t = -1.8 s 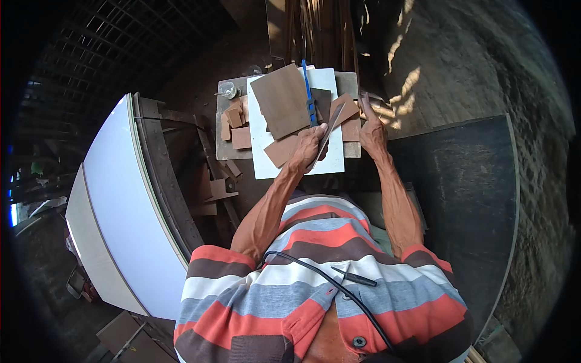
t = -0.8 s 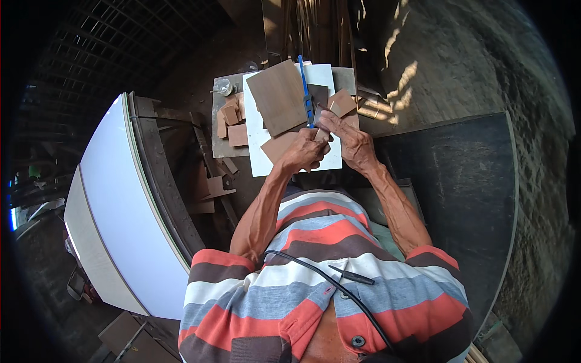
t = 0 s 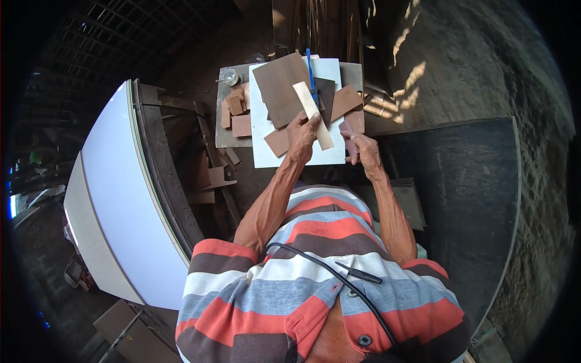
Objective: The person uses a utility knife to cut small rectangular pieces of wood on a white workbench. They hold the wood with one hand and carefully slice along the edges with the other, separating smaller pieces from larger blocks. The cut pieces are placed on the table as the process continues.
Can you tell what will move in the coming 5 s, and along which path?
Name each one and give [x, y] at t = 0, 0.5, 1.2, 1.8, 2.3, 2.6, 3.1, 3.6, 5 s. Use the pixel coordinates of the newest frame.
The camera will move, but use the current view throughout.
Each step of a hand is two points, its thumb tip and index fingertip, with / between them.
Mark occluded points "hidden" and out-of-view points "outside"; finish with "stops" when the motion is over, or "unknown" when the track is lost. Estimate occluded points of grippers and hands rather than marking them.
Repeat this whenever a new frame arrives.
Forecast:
thin dark laminated wood strip: [313, 115] [321, 129] [318, 128] [321, 127] [320, 126] [310, 110] [315, 113] [313, 133] [322, 117]
rolled reddish sandpaper: [349, 141] [354, 143] [369, 113] [360, 124] [347, 105] [357, 122] [350, 103] [353, 104] [359, 106]
left hand: [318, 115]/[318, 115] [305, 117]/[290, 101] [328, 129]/[322, 124] [327, 122]/[333, 137] [329, 123]/[323, 135] [318, 110]/[308, 127] [324, 112]/[313, 130] [316, 110]/[319, 119] [316, 96]/[324, 107]
right hand: [354, 138]/[343, 133] [350, 128]/[345, 135] [372, 121]/[364, 97] [367, 136]/[349, 114] [353, 121]/[338, 96] [366, 135]/[348, 112] [356, 128]/[342, 100] [357, 127]/[350, 98] [361, 132]/[348, 104]

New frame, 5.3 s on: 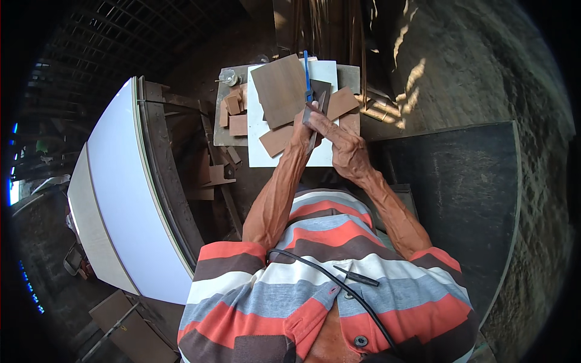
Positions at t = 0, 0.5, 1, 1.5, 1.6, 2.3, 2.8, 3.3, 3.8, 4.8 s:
thin dark laminated wood strip: [317, 123] [319, 131] [322, 133] [329, 131] [322, 132] [279, 143] [276, 129] [299, 115] [301, 123] [322, 128]
rolled reddish sandpaper: [315, 122] [330, 98] [333, 110] [359, 111] [330, 115] [297, 111] [282, 101] stops
blue coping saw: [308, 83] [308, 83] [308, 83] [308, 83] [308, 83] [308, 83] [310, 86] [346, 96] [364, 94] [385, 126]
left hand: [311, 101]/[316, 109] [317, 106]/[320, 120] [318, 105]/[325, 119] [322, 106]/[327, 123] [319, 110]/[324, 125] [281, 136]/[284, 139] [281, 131]/[275, 130] [303, 119]/[301, 114] [302, 130]/[298, 119] [325, 134]/[321, 119]
right hand: [338, 141]/[313, 120] [342, 118]/[323, 95] [352, 125]/[346, 98] [359, 126]/[352, 100] [350, 131]/[339, 108] [308, 117]/[306, 110] [314, 110]/[330, 105] [340, 119]/[348, 121] [358, 112]/[361, 119] [374, 143]/[375, 143]

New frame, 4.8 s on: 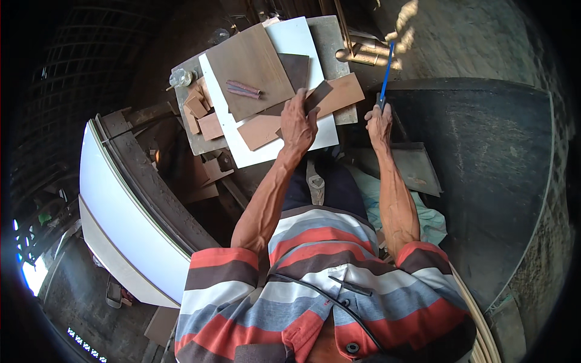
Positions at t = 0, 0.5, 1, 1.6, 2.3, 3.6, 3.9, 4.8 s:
thin dark laminated wood strip: [308, 104] [332, 88] [335, 85] [336, 85] [337, 83] [333, 89] stops
blue coping saw: [385, 85] [364, 108] [367, 109] [365, 107] [368, 95] [361, 99] [360, 95] [359, 95]
left hand: [312, 110]/[302, 94] [349, 98]/[346, 80] [355, 96]/[353, 76] [352, 78]/[346, 73] [351, 78]/[345, 73] [345, 94]/[347, 78] stops
right hand: [375, 104]/[375, 102] [366, 145]/[369, 122] [367, 145]/[369, 122] [370, 147]/[370, 121] [369, 137]/[373, 107] [371, 134]/[368, 112] [369, 129]/[366, 107] [368, 130]/[366, 108]

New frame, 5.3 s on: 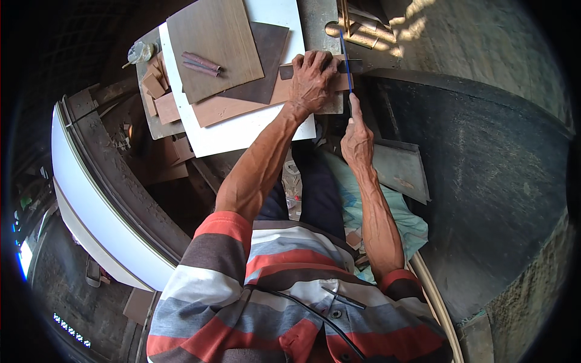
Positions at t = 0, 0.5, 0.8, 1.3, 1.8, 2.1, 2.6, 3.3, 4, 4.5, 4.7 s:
thin dark laminated wood strip: [320, 69] [322, 69] [321, 69] [328, 68] [336, 65] [323, 60] [212, 49] [146, 85] [133, 112] [137, 109] [131, 118]
blue coping saw: [349, 77] [350, 75] [352, 91] [358, 90] [366, 90] [363, 88] [301, 82] [185, 112] [211, 176] [213, 189] [209, 197]
long reddish-brown plywood plank: [271, 96] [272, 94] [276, 92] [276, 92] [276, 92] [281, 92] [250, 104] stops
left hand: [334, 83]/[340, 63] [336, 81]/[341, 64] [333, 80]/[340, 62] [336, 82]/[350, 60] [343, 73]/[355, 51] [345, 62]/[338, 37] [224, 40]/[226, 41] [144, 72]/[167, 74] [122, 97]/[147, 94] [126, 90]/[154, 94] [121, 84]/[137, 103]
right hand: [353, 121]/[355, 93] [354, 123]/[356, 97] [354, 135]/[358, 109] [361, 136]/[365, 109] [367, 137]/[372, 109] [369, 143]/[375, 117] [337, 171]/[336, 122] [277, 223]/[254, 177] [291, 254]/[260, 241] [289, 260]/[258, 245] [282, 267]/[252, 253]

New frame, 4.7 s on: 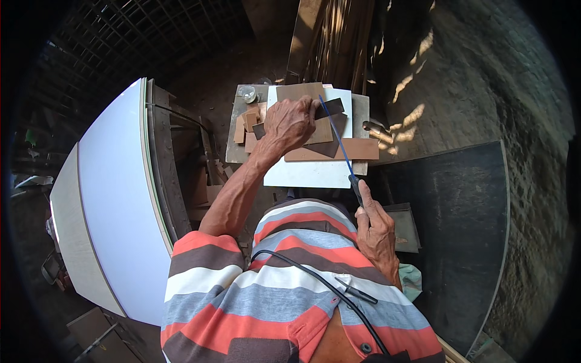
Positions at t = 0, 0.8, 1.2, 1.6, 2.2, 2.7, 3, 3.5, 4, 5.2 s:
thin dark laminated wood strip: [300, 119] [303, 103] [305, 96] [306, 94] [300, 95] [287, 92] [283, 97] [285, 109] [295, 113] [302, 109]
blue coping saw: [347, 158] [343, 135] [345, 127] [341, 112] [334, 102] [321, 99] [324, 118] [329, 134] [336, 138] [341, 130]
left hand: [317, 101]/[304, 115] [323, 79]/[309, 98] [324, 74]/[314, 92] [321, 75]/[310, 92] [317, 76]/[306, 92] [301, 70]/[293, 87] [302, 72]/[294, 90] [303, 83]/[293, 102] [315, 92]/[305, 107] [320, 88]/[309, 103]
right hand: [363, 211]/[363, 182] [352, 188]/[358, 153] [354, 184]/[360, 147] [352, 166]/[355, 127] [352, 157]/[350, 121] [343, 157]/[340, 119] [345, 160]/[340, 123] [345, 171]/[342, 136] [351, 169]/[348, 137] [354, 168]/[351, 136]

